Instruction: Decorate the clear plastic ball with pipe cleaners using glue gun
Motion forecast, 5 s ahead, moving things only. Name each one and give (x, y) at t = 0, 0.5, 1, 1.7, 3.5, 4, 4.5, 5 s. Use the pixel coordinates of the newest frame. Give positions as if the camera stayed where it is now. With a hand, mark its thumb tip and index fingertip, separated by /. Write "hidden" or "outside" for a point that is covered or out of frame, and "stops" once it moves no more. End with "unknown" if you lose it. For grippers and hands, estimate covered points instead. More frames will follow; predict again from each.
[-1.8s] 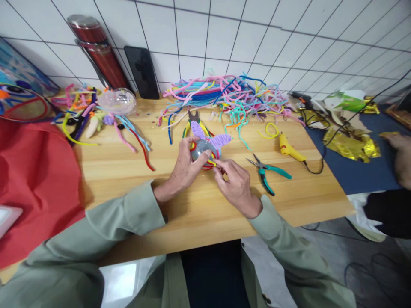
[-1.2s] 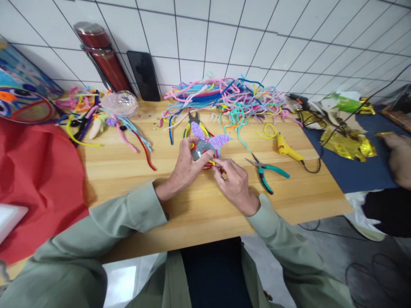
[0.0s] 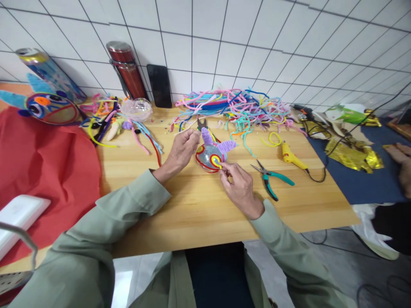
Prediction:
left hand: (203, 128)/(193, 145) (214, 140)/(211, 139) (215, 155)/(219, 150) (210, 160)/(206, 148) (208, 157)/(213, 150) (211, 170)/(215, 155) (214, 167)/(218, 154) (215, 169)/(219, 154)
right hand: (223, 170)/(217, 166) (224, 170)/(216, 166) (223, 168)/(214, 164) (220, 168)/(213, 167) (230, 160)/(221, 161) (230, 164)/(220, 164) stops

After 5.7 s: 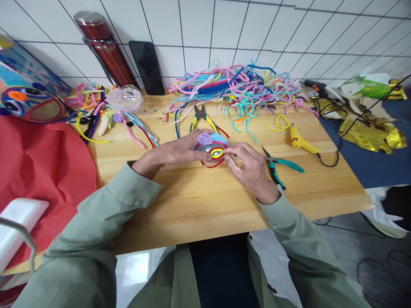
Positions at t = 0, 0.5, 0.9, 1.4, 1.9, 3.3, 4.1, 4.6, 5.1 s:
left hand: (213, 158)/(218, 140) (216, 159)/(220, 146) (216, 158)/(220, 145) (216, 158)/(219, 146) (216, 159)/(219, 146) (224, 154)/(219, 142) (220, 154)/(217, 142) (209, 160)/(214, 148) (204, 127)/(206, 140)

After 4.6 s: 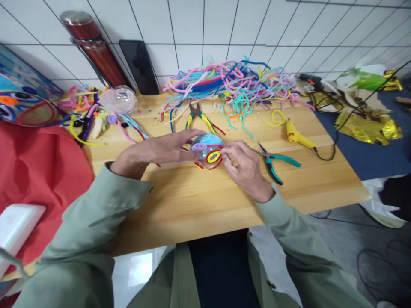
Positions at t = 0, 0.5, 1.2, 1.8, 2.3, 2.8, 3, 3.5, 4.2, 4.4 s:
teal-handled needle-nose pliers: (270, 158) (270, 158) (270, 158) (270, 158) (270, 158) (270, 158) (270, 158) (271, 160) (247, 165) (239, 164)
left hand: (204, 158)/(209, 146) (198, 125)/(201, 138) (210, 159)/(208, 143) stops
right hand: (226, 155)/(217, 156) (226, 155)/(215, 157) (220, 158)/(209, 160) (222, 159)/(217, 160) (224, 161)/(215, 162) (225, 167)/(221, 155) (258, 166)/(264, 146) (266, 171)/(275, 154) (250, 176)/(250, 155) (241, 175)/(242, 154)

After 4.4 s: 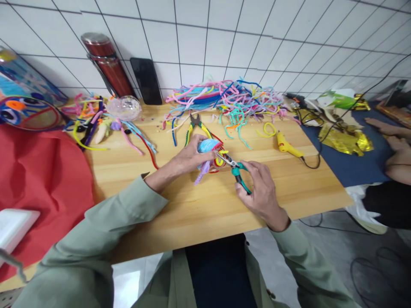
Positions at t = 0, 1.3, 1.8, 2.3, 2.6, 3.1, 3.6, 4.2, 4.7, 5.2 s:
clear plastic ball decorated with pipe cleaners and purple ears: (208, 153) (213, 159) (214, 160) (214, 158) (212, 155) (212, 154) (213, 156) (214, 156) (213, 153) (213, 152)
teal-handled needle-nose pliers: (237, 169) (236, 169) (237, 172) (244, 167) (261, 162) stops
left hand: (218, 154)/(208, 144) (228, 164)/(217, 148) (227, 164)/(216, 150) (223, 163)/(212, 146) (220, 161)/(210, 143) (219, 161)/(209, 142) (221, 163)/(211, 143) (222, 162)/(211, 142) (221, 158)/(210, 138) (222, 157)/(212, 139)
right hand: (239, 181)/(239, 161) (236, 179)/(236, 160) (235, 179)/(233, 164) (243, 178)/(246, 157) (259, 171)/(259, 158) (231, 161)/(228, 154) (229, 160)/(227, 155) (228, 163)/(227, 168) (243, 156)/(245, 151) (225, 162)/(223, 160)

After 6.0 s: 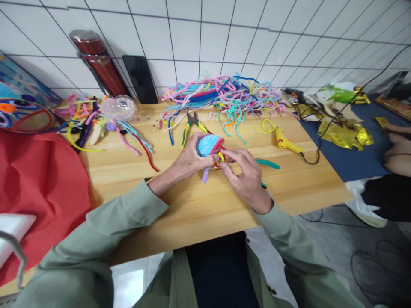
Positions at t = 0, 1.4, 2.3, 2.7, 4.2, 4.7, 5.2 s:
teal-handled needle-nose pliers: (259, 163) (239, 165) (234, 169) (234, 171) (235, 170) (233, 170) (236, 169)
right hand: (222, 161)/(217, 153) (239, 173)/(237, 159) (234, 177)/(232, 163) (234, 179)/(231, 167) (233, 178)/(230, 163) (232, 178)/(230, 164) (235, 176)/(234, 163)

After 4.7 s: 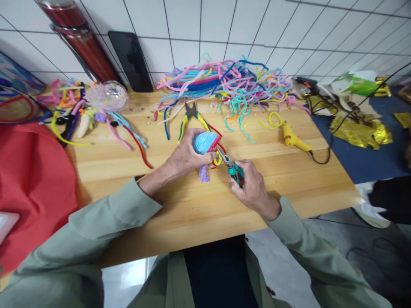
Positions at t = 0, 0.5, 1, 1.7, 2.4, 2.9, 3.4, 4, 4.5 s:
teal-handled needle-nose pliers: (234, 169) (238, 169) (255, 160) stops
right hand: (233, 177)/(231, 163) (236, 175)/(235, 161) (248, 164)/(251, 153) (217, 159)/(221, 148) (216, 160)/(220, 148) (219, 159)/(223, 147) (218, 159)/(222, 147) (304, 145)/(305, 132) (294, 143)/(292, 135)

